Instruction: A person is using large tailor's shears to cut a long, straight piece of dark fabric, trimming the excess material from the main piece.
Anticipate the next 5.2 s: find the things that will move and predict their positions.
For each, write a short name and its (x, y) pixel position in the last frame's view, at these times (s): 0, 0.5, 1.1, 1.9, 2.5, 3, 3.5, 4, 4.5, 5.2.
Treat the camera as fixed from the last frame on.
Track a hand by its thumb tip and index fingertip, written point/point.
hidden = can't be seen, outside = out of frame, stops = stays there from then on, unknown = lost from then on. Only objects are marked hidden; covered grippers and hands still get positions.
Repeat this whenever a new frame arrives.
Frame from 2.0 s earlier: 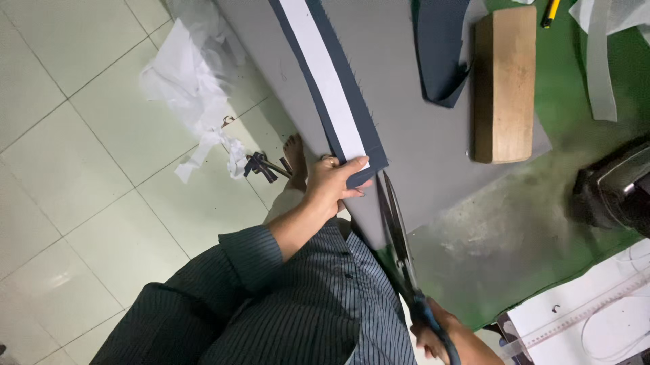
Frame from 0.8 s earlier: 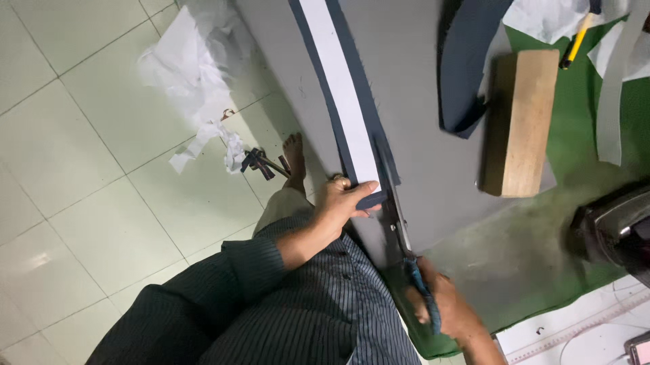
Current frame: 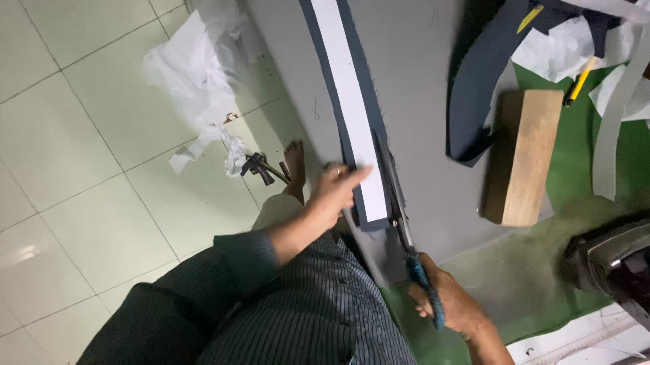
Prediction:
large tailor's shears with blue handles: (401, 223) (395, 205) (388, 163) (378, 159) (369, 134) (366, 122) (361, 101) (359, 83) (353, 53) (350, 33)
narrow dark fabric strip with white interfacing: (343, 76) (341, 70) (339, 71) (334, 61) (331, 59) (332, 57) (331, 55) stops
left hand: (370, 174)/(362, 174) (362, 156)/(346, 172) (360, 155)/(349, 166) (343, 105)/(335, 123) (341, 108)/(323, 124) (338, 105)/(331, 115) (335, 102)/(332, 108) (337, 88)/(326, 106) (335, 101)/(325, 115) (335, 91)/(323, 108)
right hand: (410, 293)/(411, 282) (402, 271)/(409, 269) (395, 234)/(401, 231) (384, 227)/(391, 225) (373, 207)/(382, 203) (372, 198)/(375, 193) (367, 179)/(372, 172) (349, 176)/(367, 157) (355, 134)/(357, 132) (353, 109)/(354, 101)

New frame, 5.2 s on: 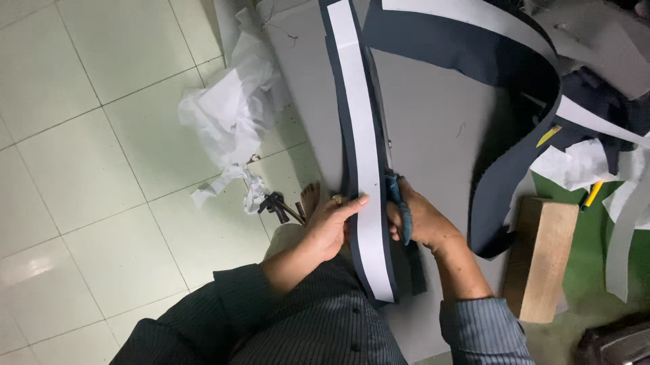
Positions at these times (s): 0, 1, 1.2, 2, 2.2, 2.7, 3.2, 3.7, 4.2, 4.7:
large tailor's shears with blue handles: (388, 150) outside outside outside outside outside outside outside outside outside
narrow dark fabric strip with white interfacing: (366, 149) (363, 173) (363, 173) (365, 186) (364, 172) (362, 187) (359, 184) (362, 189) (395, 218) (397, 223)
thin dark fabric offcut: hidden (405, 195) (446, 172) hidden hidden hidden hidden hidden (294, 210) (294, 210)
left hand: (371, 198)/(359, 208) (410, 201)/(406, 198) (447, 184)/(457, 185) (366, 267)/(370, 243) (383, 267)/(385, 226) (384, 303)/(398, 289) (382, 275)/(379, 284) (385, 284)/(378, 296) (421, 321)/(418, 311) (410, 348)/(406, 344)
right hand: (386, 212)/(385, 198) outside outside (384, 326)/(399, 315) (385, 319)/(390, 317) outside outside outside outside outside

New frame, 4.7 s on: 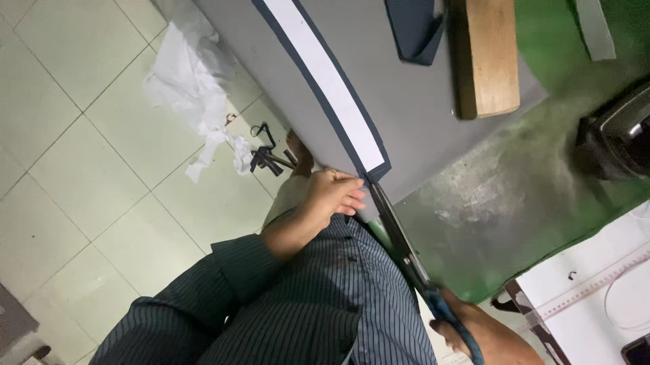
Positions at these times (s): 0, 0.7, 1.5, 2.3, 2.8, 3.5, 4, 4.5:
large tailor's shears with blue handles: (411, 261) (396, 240) (388, 218) (363, 181) (499, 232) (506, 195) stops
narrow dark fabric strip with white interfacing: (317, 59) (317, 61) (323, 64) (315, 50) (296, 24) (304, 38) outside outside
left hand: (363, 184)/(364, 186) (364, 183)/(365, 189) (359, 187)/(361, 190) (356, 190)/(359, 193) (236, 149)/(229, 154) outside outside outside
right hand: (433, 324)/(430, 327) (417, 304)/(421, 293) (413, 286)/(414, 268) (393, 241)/(390, 231) (457, 270)/(474, 273) (358, 147)/(387, 145) (345, 12)/(348, 4) outside

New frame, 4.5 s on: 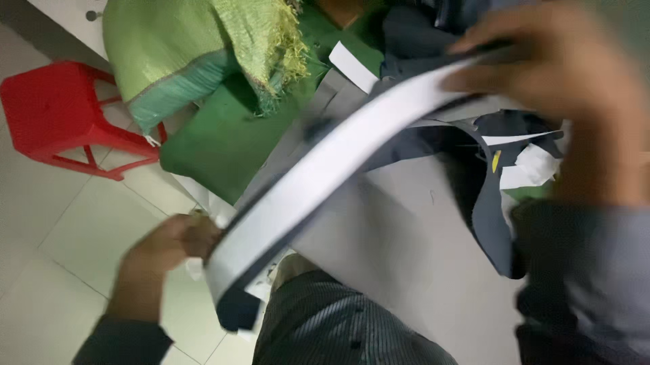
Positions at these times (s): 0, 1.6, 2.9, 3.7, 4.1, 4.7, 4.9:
large tailor's shears with blue handles: (617, 352) (617, 352) outside outside outside (460, 348) (453, 342)
wide dark fabric piece with white interfacing: (442, 140) (350, 204) (382, 217) (392, 210) (396, 207) (395, 198) (396, 197)
right hand: (451, 86)/(450, 59) (491, 352)/(480, 357) outside outside outside outside outside

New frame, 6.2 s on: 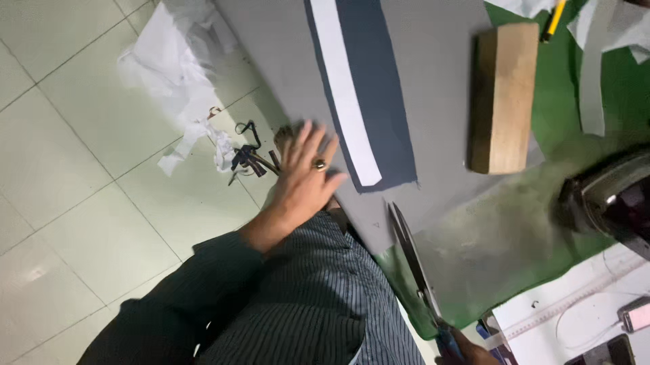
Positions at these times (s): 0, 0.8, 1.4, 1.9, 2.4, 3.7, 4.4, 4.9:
large tailor's shears with blue handles: hidden (412, 237) (392, 186) (381, 158) (371, 117) (459, 79) (459, 89) (464, 83)
wide dark fabric piece with white interfacing: (364, 76) (364, 76) (364, 76) (364, 76) (364, 76) (349, 49) (341, 75) (352, 90)
left hand: (342, 177)/(332, 146) (365, 194)/(346, 137) (363, 193)/(341, 136) (327, 69)/(318, 17) (325, 70)/(316, 17) (335, 158)/(334, 159) (358, 205)/(352, 211) (323, 110)/(319, 95)

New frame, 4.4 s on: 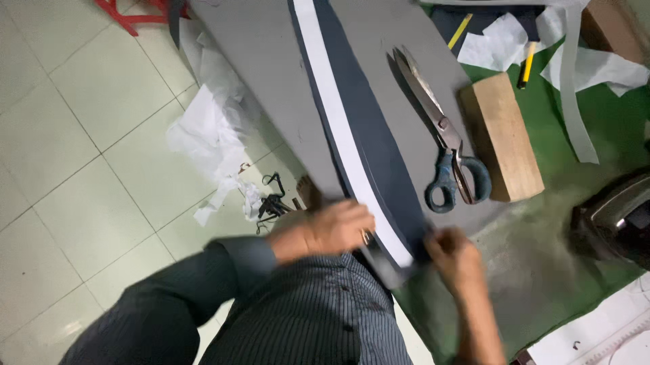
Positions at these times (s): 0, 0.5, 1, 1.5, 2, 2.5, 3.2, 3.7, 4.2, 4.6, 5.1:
large tailor's shears with blue handles: (446, 130) (449, 125) (446, 135) (403, 222) (396, 210) (379, 187) (372, 157) (361, 132) (355, 112) (346, 92) (333, 67)
wide dark fabric piece with white interfacing: (350, 127) (358, 138) (358, 138) (362, 147) (362, 142) (354, 139) (350, 128) (348, 119) (341, 112) (338, 107) (333, 103)
left hand: (369, 235)/(363, 241) (332, 155)/(329, 143) (329, 144)/(332, 141) (343, 156)/(343, 163) (348, 154)/(349, 151) (345, 157)/(347, 153) (338, 152)/(342, 142) (329, 145)/(332, 134) (317, 138)/(325, 127) (312, 136)/(321, 125) (309, 135)/(316, 124)
right hand: (432, 246)/(437, 248) (445, 204)/(465, 168) (446, 206)/(462, 169) (422, 293)/(422, 300) (413, 277)/(417, 281) (389, 250)/(395, 248) (380, 231)/(386, 223) (363, 196)/(370, 201) (367, 180)/(365, 178) (354, 157)/(353, 159) (336, 122)/(340, 128)

